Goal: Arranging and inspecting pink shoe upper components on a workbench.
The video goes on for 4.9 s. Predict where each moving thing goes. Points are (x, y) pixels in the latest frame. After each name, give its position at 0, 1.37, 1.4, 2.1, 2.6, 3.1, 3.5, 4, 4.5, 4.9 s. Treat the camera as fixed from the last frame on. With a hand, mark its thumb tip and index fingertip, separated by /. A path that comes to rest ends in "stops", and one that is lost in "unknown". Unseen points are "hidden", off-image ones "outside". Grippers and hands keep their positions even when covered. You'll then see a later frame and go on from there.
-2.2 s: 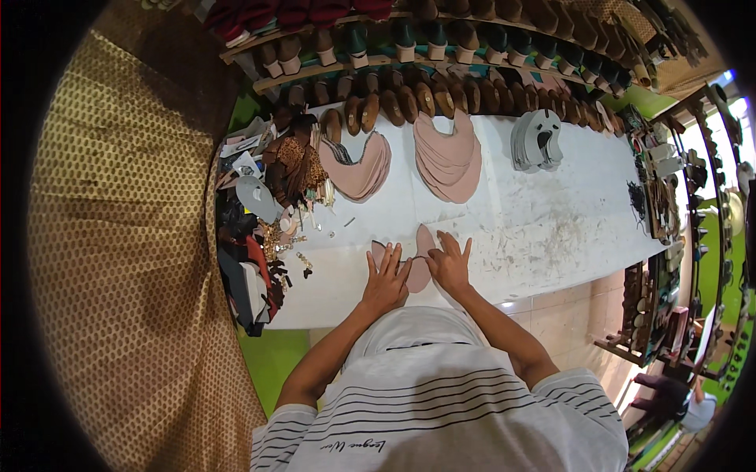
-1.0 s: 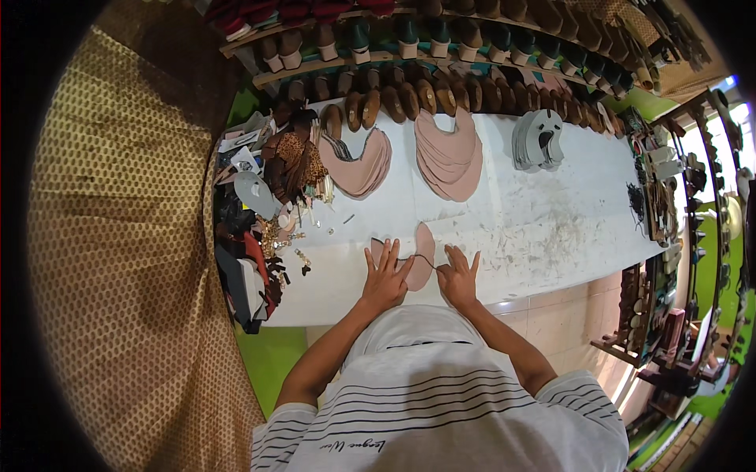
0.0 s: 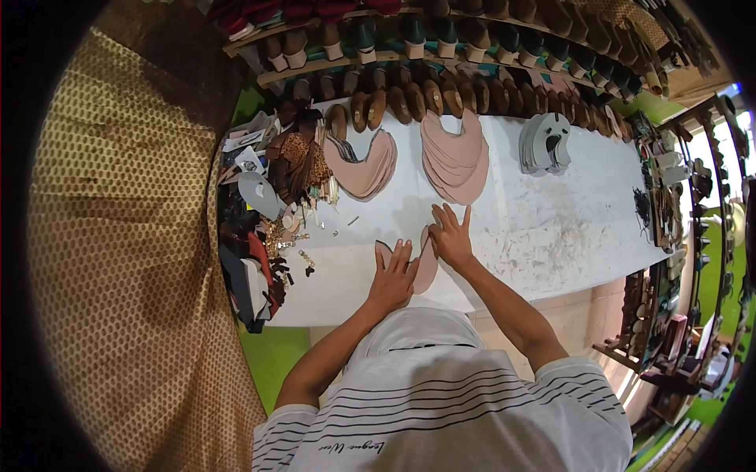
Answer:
left hand: (409, 283)/(418, 259) (413, 275)/(420, 250) (413, 274)/(420, 250) (413, 270)/(420, 243) stops

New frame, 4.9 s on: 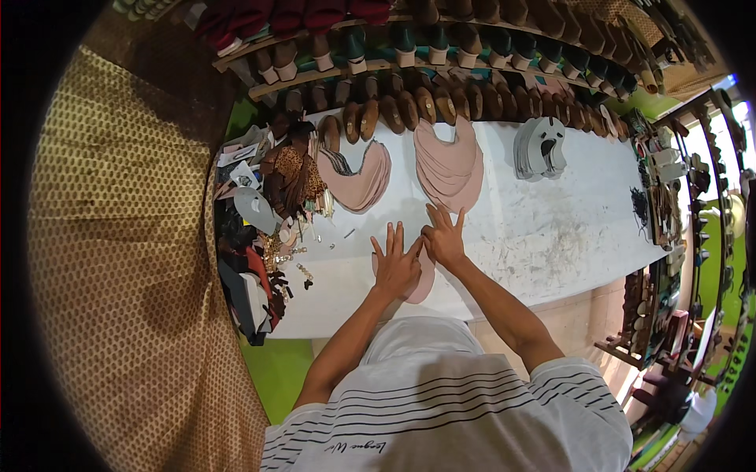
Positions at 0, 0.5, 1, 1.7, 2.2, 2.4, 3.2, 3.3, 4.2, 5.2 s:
pink U-shaped shoe upper: (421, 288) (420, 287) (411, 286) (409, 283) (361, 207) (354, 190) stops
left hand: (416, 262)/(421, 238) (415, 259)/(422, 236) (384, 262)/(367, 243) (383, 269)/(376, 268) (331, 199)/(326, 204) (325, 176)/(318, 178) (355, 197)/(334, 170) (356, 197)/(335, 170) (433, 195)/(426, 171) (449, 186)/(438, 164)
right hand: (424, 236)/(426, 234) (427, 240)/(425, 236) (431, 262)/(438, 251) (435, 261)/(439, 261) (396, 196)/(401, 196) (383, 174)/(390, 174) (369, 196)/(388, 161) (369, 196)/(388, 161) (476, 191)/(477, 183) (464, 182)/(462, 179)

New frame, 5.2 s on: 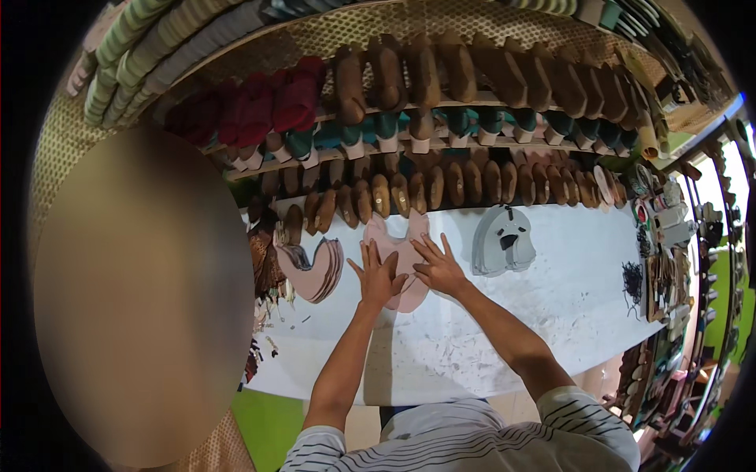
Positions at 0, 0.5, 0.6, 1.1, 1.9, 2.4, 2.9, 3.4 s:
pink U-shaped shoe upper: (399, 251) (401, 247) (400, 247) (396, 252) (405, 284) (398, 288) (394, 357) (396, 362)
left hand: (405, 277)/(395, 254) (400, 266)/(396, 256) (393, 260)/(392, 252) (379, 249)/(381, 239) (407, 303)/(401, 283) (383, 297)/(358, 274) (382, 361)/(389, 355) (391, 375)/(375, 351)
right hand: (417, 275)/(417, 271) (417, 263)/(415, 256) (417, 260)/(413, 252) (418, 243)/(409, 230) (417, 244)/(413, 236) (411, 255)/(401, 244) (409, 364)/(403, 355) (412, 377)/(416, 354)

